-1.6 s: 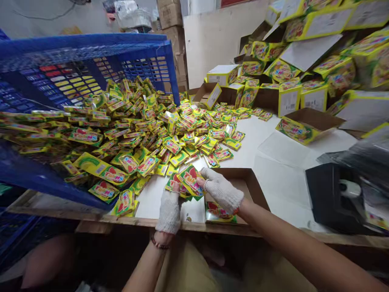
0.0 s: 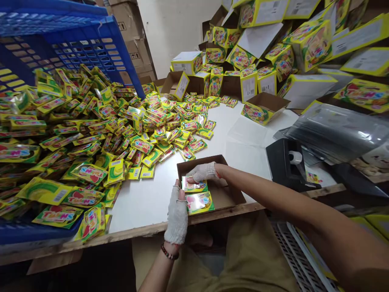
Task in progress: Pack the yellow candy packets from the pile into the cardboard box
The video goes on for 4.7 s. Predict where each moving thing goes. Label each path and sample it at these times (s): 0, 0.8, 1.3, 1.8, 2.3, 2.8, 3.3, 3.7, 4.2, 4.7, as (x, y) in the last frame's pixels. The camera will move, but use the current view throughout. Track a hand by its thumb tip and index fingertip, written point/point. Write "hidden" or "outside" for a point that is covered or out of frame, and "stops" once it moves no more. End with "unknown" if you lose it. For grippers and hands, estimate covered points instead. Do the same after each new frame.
stack of yellow candy packets: (193, 184) (182, 193) stops
stack of yellow candy packets: hidden (113, 175) (153, 187) (140, 190) (139, 216) (134, 206) (144, 206) (138, 205) (180, 179) (193, 176)
left hand: (181, 188)/(177, 178) (124, 180)/(122, 178) (104, 212)/(85, 215) (135, 194)/(137, 184) (131, 199)/(136, 191) (137, 192)/(145, 192) (144, 200)/(145, 194) (119, 193)/(132, 186) (138, 187)/(146, 173) (180, 175)/(174, 164)
right hand: (186, 184)/(191, 184) (184, 174)/(180, 174) (166, 183)/(168, 181) unknown

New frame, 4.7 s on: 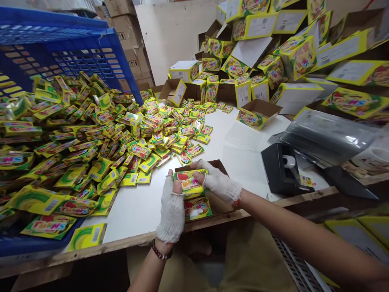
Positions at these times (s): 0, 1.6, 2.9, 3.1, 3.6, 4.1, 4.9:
stack of yellow candy packets: (190, 182) (193, 171) (190, 176) stops
stack of yellow candy packets: hidden hidden (146, 180) (145, 182) (166, 183) (181, 179) (140, 212)
right hand: (192, 173)/(193, 166) (198, 171)/(202, 167) (201, 177)/(204, 167) (203, 175)/(201, 165) (172, 184)/(172, 182) (178, 175)/(176, 175) (142, 226)/(139, 225)

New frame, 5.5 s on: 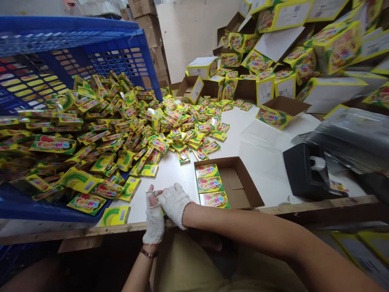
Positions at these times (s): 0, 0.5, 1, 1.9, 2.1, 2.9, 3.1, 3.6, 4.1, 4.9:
stack of yellow candy packets: (160, 203) (244, 191) (244, 190) (246, 196) (244, 198) (240, 198) (241, 200) (241, 200) (240, 199) (242, 195)
stack of yellow candy packets: hidden hidden hidden hidden hidden hidden hidden hidden (152, 171) (192, 178)
left hand: (147, 192)/(152, 185) (238, 220)/(228, 210) (228, 209)/(225, 202) (226, 208)/(224, 203) (225, 208)/(224, 204) (226, 213)/(223, 204) (225, 213)/(223, 204) (173, 179)/(171, 172) (152, 179)/(153, 171) (179, 166)/(169, 161)
right hand: (163, 208)/(160, 199) (249, 197)/(236, 186) (241, 201)/(231, 194) (244, 206)/(231, 197) (245, 208)/(231, 197) (227, 199)/(225, 194) (229, 206)/(224, 195) (235, 206)/(228, 198) (238, 201)/(235, 196) (200, 178)/(195, 175)

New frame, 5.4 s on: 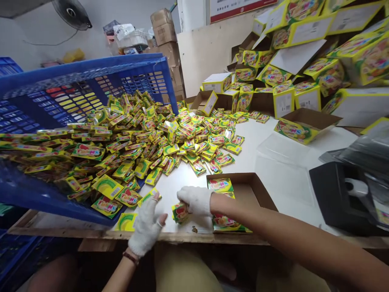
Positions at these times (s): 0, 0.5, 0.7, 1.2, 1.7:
stack of yellow candy packets: (181, 212) (180, 215) (176, 216) (177, 210) (201, 186)
left hand: (166, 211)/(160, 194) (172, 198)/(177, 202) (157, 200)/(166, 193) unknown
right hand: (189, 210)/(183, 203) (185, 217)/(177, 203) (183, 222)/(177, 209) (172, 220)/(170, 206) (210, 197)/(197, 171)

